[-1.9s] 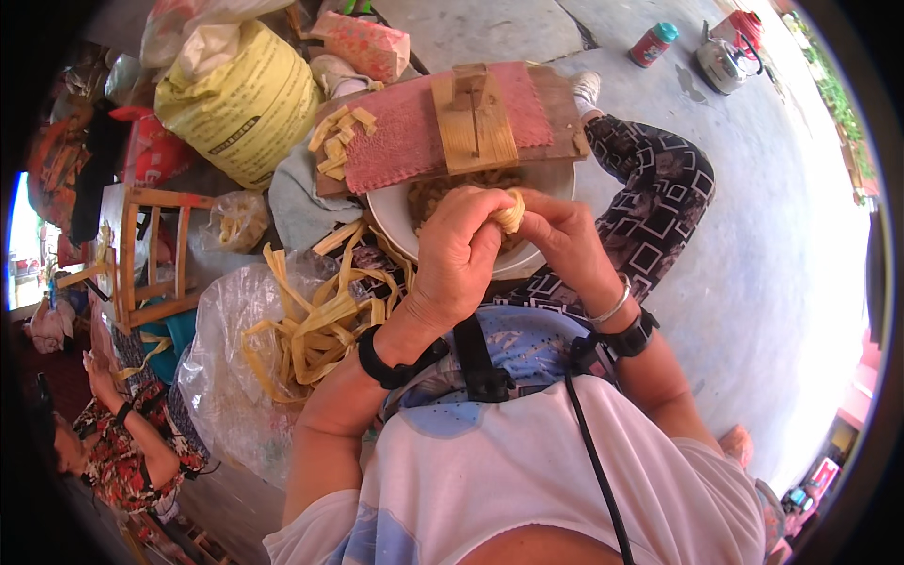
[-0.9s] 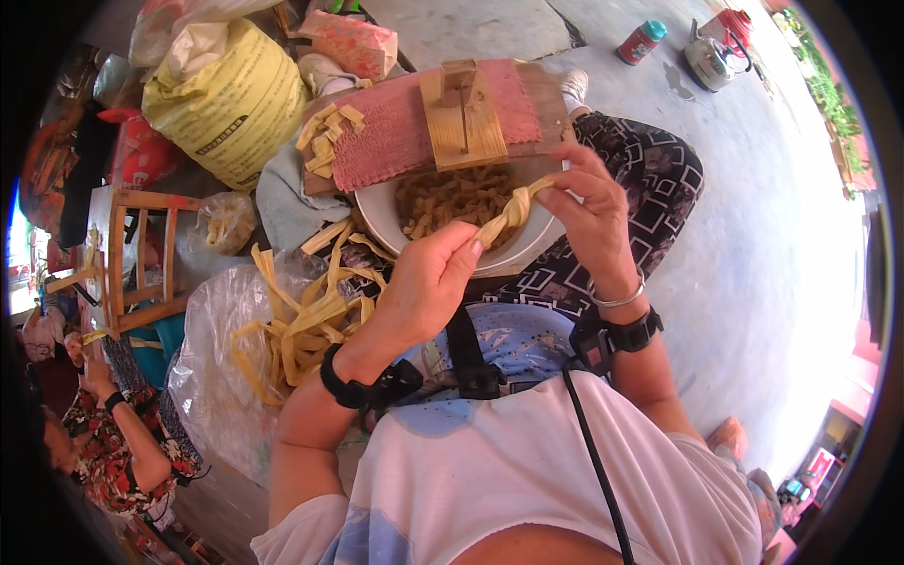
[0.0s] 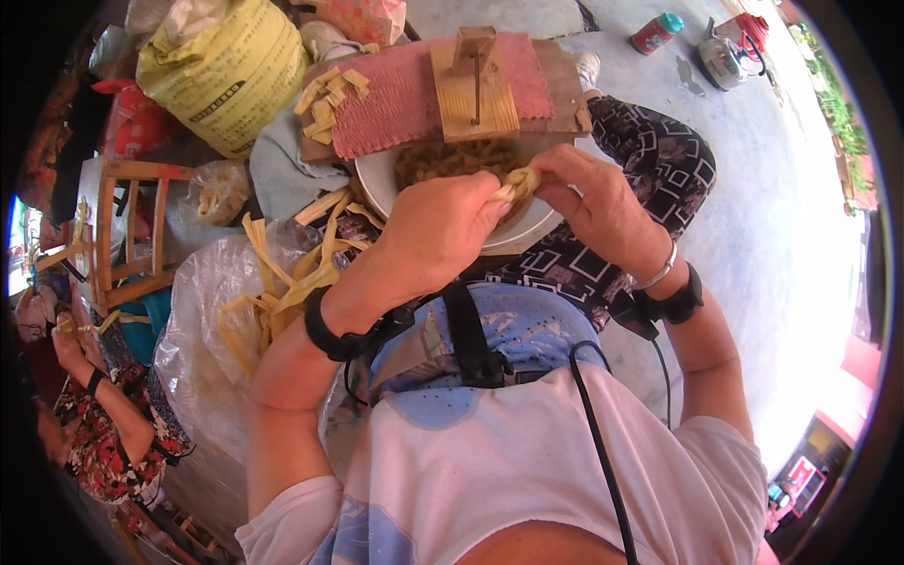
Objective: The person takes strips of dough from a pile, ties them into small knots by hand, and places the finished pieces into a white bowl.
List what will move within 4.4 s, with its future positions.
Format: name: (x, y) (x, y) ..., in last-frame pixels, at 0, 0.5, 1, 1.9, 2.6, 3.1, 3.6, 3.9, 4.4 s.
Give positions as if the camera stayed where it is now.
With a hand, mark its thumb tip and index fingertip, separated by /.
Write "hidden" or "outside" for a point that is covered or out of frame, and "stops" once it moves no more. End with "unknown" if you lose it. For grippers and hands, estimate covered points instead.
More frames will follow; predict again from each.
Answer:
yellow dough strip: (517, 185) (514, 188) (522, 208) (507, 179) (473, 96) (442, 114) (466, 194) (498, 150) (509, 169)
left hand: (501, 206)/(483, 202) (492, 211)/(463, 218) (517, 220)/(495, 247) (491, 196)/(498, 184) (450, 99)/(450, 108) (428, 115)/(420, 128) (461, 161)/(458, 180) (494, 158)/(517, 166) (481, 176)/(498, 141)
right hand: (542, 190)/(544, 179) (571, 189)/(561, 154) (551, 223)/(548, 221) (558, 201)/(561, 190) (513, 101)/(507, 95) (536, 136)/(529, 122) (497, 202)/(493, 207) (493, 149)/(477, 133) (498, 175)/(487, 189)

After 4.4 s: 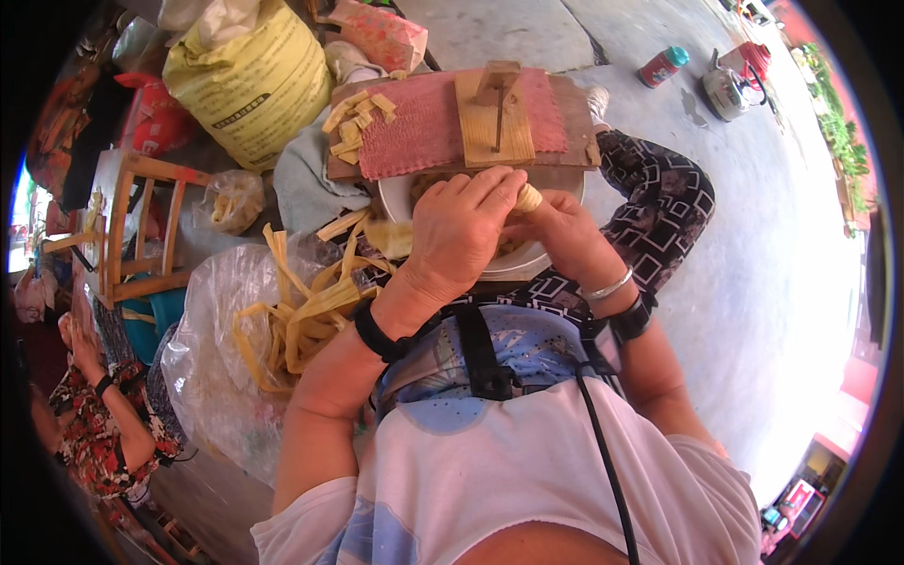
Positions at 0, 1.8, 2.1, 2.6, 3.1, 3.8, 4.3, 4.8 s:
yellow dough strip: (525, 199) (503, 242) (481, 236) (493, 145) (447, 135) (489, 252) (527, 174) (521, 194)
left hand: (500, 204)/(519, 172) (462, 259)/(455, 283) (445, 268)/(436, 254) (475, 153)/(477, 166) (443, 142)/(430, 146) (488, 177)/(484, 198) (504, 194)/(506, 184) (527, 214)/(523, 185)
right hand: (515, 204)/(504, 217) (558, 232)/(563, 236) (560, 219)/(564, 218) (532, 146)/(530, 142) (553, 148)/(552, 142) (480, 254)/(473, 260) (522, 178)/(517, 176) (518, 198)/(506, 196)

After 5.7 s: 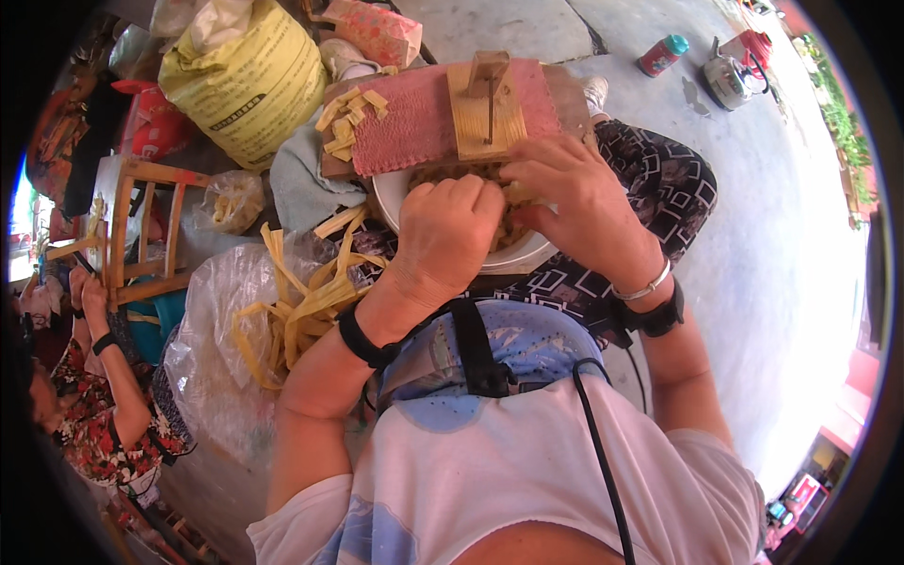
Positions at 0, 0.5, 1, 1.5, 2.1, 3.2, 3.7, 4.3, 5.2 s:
yellow dough strip: (511, 195) (516, 208) (473, 163) (471, 150) (487, 184) (490, 178) (507, 186) (508, 178) (541, 209)
left hand: (492, 205)/(489, 201) (499, 231)/(503, 233) (483, 182)/(499, 184) (483, 178)/(487, 180) (484, 204)/(475, 197) (491, 179)/(486, 176) (492, 190)/(499, 174) (492, 182)/(496, 160) (523, 219)/(518, 211)
right hand: (523, 201)/(515, 167) (552, 209)/(548, 186) (492, 244)/(467, 225) (519, 190)/(511, 181) (501, 194)/(494, 185) (493, 188)/(486, 185) (507, 196)/(497, 181) (511, 187)/(514, 165) (549, 216)/(531, 203)

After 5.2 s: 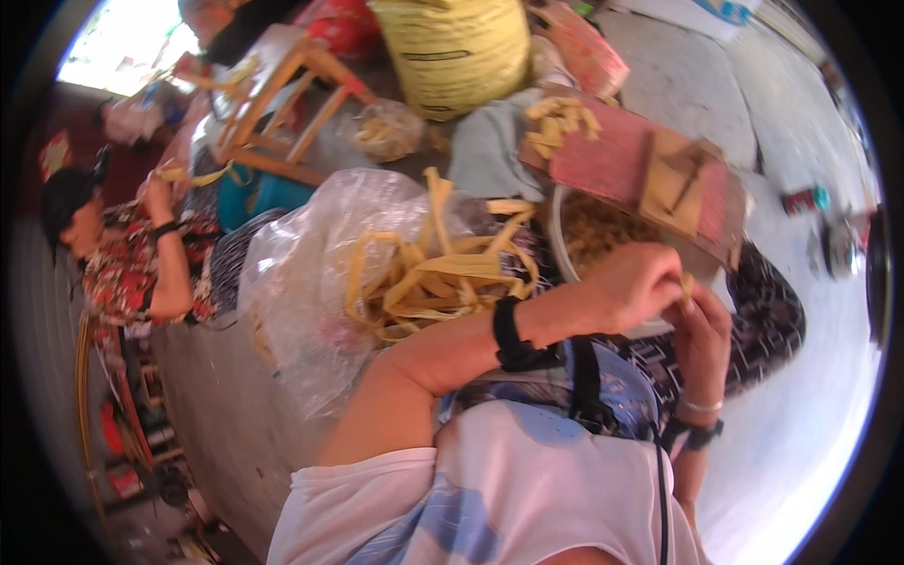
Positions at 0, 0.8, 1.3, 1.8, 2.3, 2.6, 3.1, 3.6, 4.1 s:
yellow dough strip: (686, 288) (663, 280) (644, 288) (667, 285) (666, 328) (672, 323) (672, 325) (682, 256) (671, 192)
left hand: (674, 289)/(671, 280) (655, 287)/(640, 301) (665, 290)/(662, 267) (660, 284)/(669, 264) (646, 328)/(635, 317) (662, 327)/(650, 314) (659, 328)/(639, 345) (662, 261)/(665, 247) (661, 186)/(662, 180)
right hand: (687, 297)/(678, 279) (675, 294)/(679, 281) (666, 306)/(669, 295) (699, 297)/(698, 287) (683, 338)/(694, 332) (677, 337)/(683, 331) (684, 341)/(694, 302) (698, 280)/(699, 274) (693, 206)/(694, 203)

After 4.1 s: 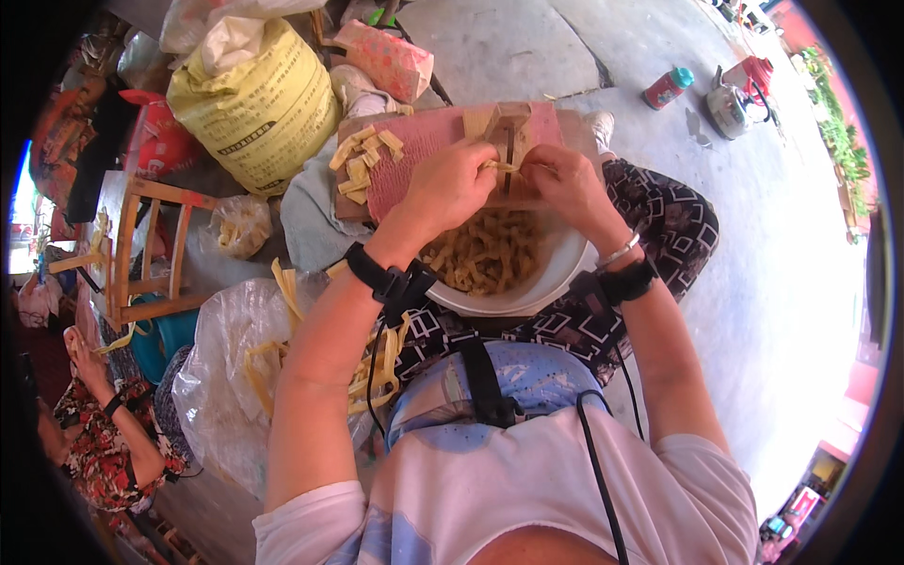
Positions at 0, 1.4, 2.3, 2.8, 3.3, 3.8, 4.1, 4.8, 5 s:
yellow dough strip: (503, 167) (349, 146) stops
long yellow dough strip: hidden (394, 344) (499, 457) (471, 393) (420, 325) (380, 312) (411, 321) (418, 308) (414, 305)
left hand: (487, 168)/(488, 160) (400, 294)/(399, 286) (490, 462)/(484, 451) (283, 386)/(276, 386) (372, 361)/(366, 344) (371, 321)/(367, 309) (388, 293)/(390, 282) (388, 318)/(389, 315) (398, 317)/(396, 311)
right hand: (532, 168)/(532, 164) (519, 293)/(514, 283) (528, 488)/(499, 472) (675, 358)/(673, 335) (468, 266)/(470, 265) (448, 262)/(438, 260) (470, 268)/(463, 269) (486, 228)/(484, 218) (486, 226)/(485, 215)

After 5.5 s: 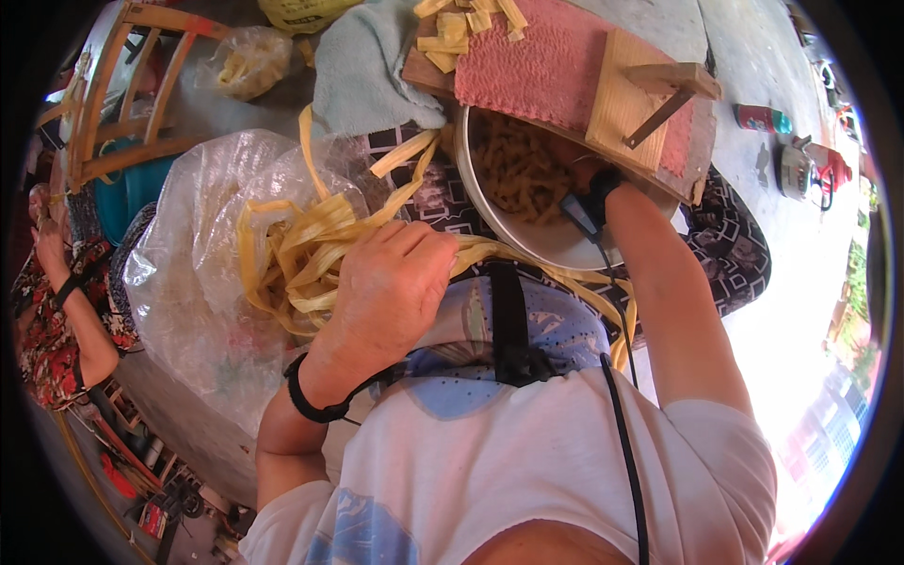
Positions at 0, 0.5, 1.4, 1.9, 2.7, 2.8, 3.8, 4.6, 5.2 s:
long yellow dough strip: (515, 268) (533, 291) (604, 321) (594, 319) (569, 338) (569, 338) hidden (557, 275) (593, 295)
right hand: (534, 151)/(540, 140) (527, 155)/(529, 139) outside outside outside outside (613, 321)/(597, 328) (590, 296)/(595, 295) (668, 383)/(674, 379)

